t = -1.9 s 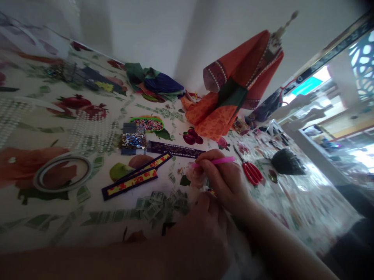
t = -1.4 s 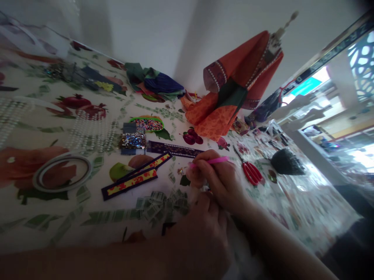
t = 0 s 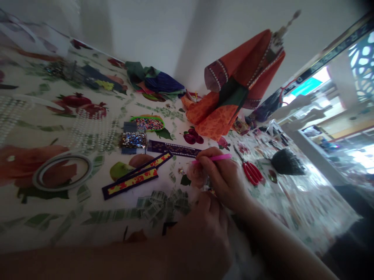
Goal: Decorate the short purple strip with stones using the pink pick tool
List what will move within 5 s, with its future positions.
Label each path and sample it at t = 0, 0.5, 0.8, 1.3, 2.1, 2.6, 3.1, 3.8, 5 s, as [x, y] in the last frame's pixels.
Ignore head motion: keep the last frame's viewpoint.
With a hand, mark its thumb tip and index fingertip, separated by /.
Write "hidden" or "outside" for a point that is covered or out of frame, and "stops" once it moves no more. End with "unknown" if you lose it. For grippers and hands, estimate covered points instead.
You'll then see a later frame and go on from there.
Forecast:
pink pick tool: [212, 159] [209, 160] [209, 160] [214, 159] [251, 191] [248, 190] [245, 189] [256, 191] [245, 173]
left hand: [229, 241]/[221, 217] [229, 238]/[221, 217] [228, 240]/[221, 219] [228, 239]/[220, 220] [229, 237]/[225, 210] [228, 234]/[227, 209] [229, 234]/[228, 208] [228, 235]/[226, 209] [227, 241]/[222, 210]
right hand: [201, 158]/[197, 164] [200, 158]/[195, 164] [200, 158]/[195, 165] [203, 159]/[198, 165] [237, 188]/[230, 190] [233, 188]/[228, 190] [231, 188]/[226, 190] [240, 189]/[234, 189] [229, 173]/[221, 178]

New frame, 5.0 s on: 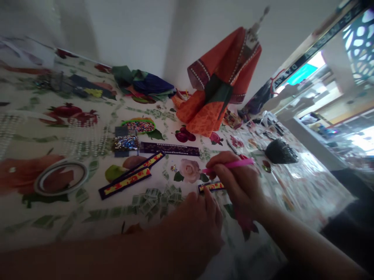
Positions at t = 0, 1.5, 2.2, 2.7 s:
pink pick tool: [228, 166] [199, 160] stops
left hand: [219, 229]/[214, 202] [223, 236]/[211, 220] [220, 233]/[212, 213] [222, 235]/[212, 219]
right hand: [213, 168]/[207, 173] [186, 162]/[184, 169] stops

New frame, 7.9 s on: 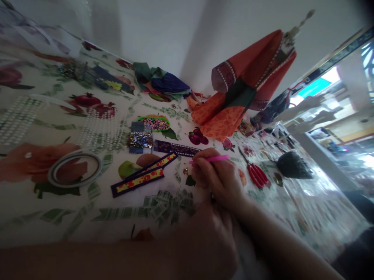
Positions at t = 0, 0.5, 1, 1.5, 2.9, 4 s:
pink pick tool: [209, 159] [212, 159] [266, 168] [246, 189] [211, 154] [209, 155]
left hand: [234, 247]/[226, 229] [234, 247]/[221, 229] [227, 237]/[227, 212] [226, 237]/[226, 210] [237, 243]/[226, 222] [232, 243]/[222, 223]
right hand: [197, 160]/[194, 164] [200, 159]/[196, 163] [247, 166]/[240, 179] [236, 188]/[232, 196] [200, 154]/[197, 164] [197, 156]/[195, 164]

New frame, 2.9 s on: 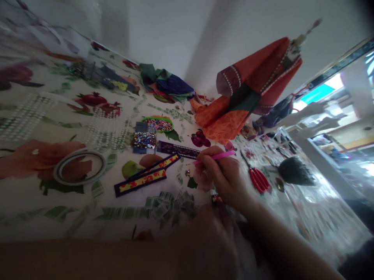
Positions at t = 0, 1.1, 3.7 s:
left hand: [237, 248]/[226, 226] [233, 248]/[222, 227] [233, 248]/[221, 232]

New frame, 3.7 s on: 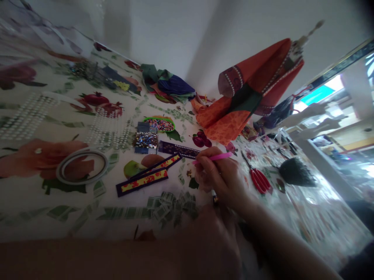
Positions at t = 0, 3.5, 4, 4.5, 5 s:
pink pick tool: [213, 159] [211, 161] [217, 160] [239, 158] [252, 193]
right hand: [202, 158]/[198, 165] [198, 160]/[196, 171] [205, 159]/[201, 168] [221, 158]/[216, 169] [239, 193]/[234, 199]

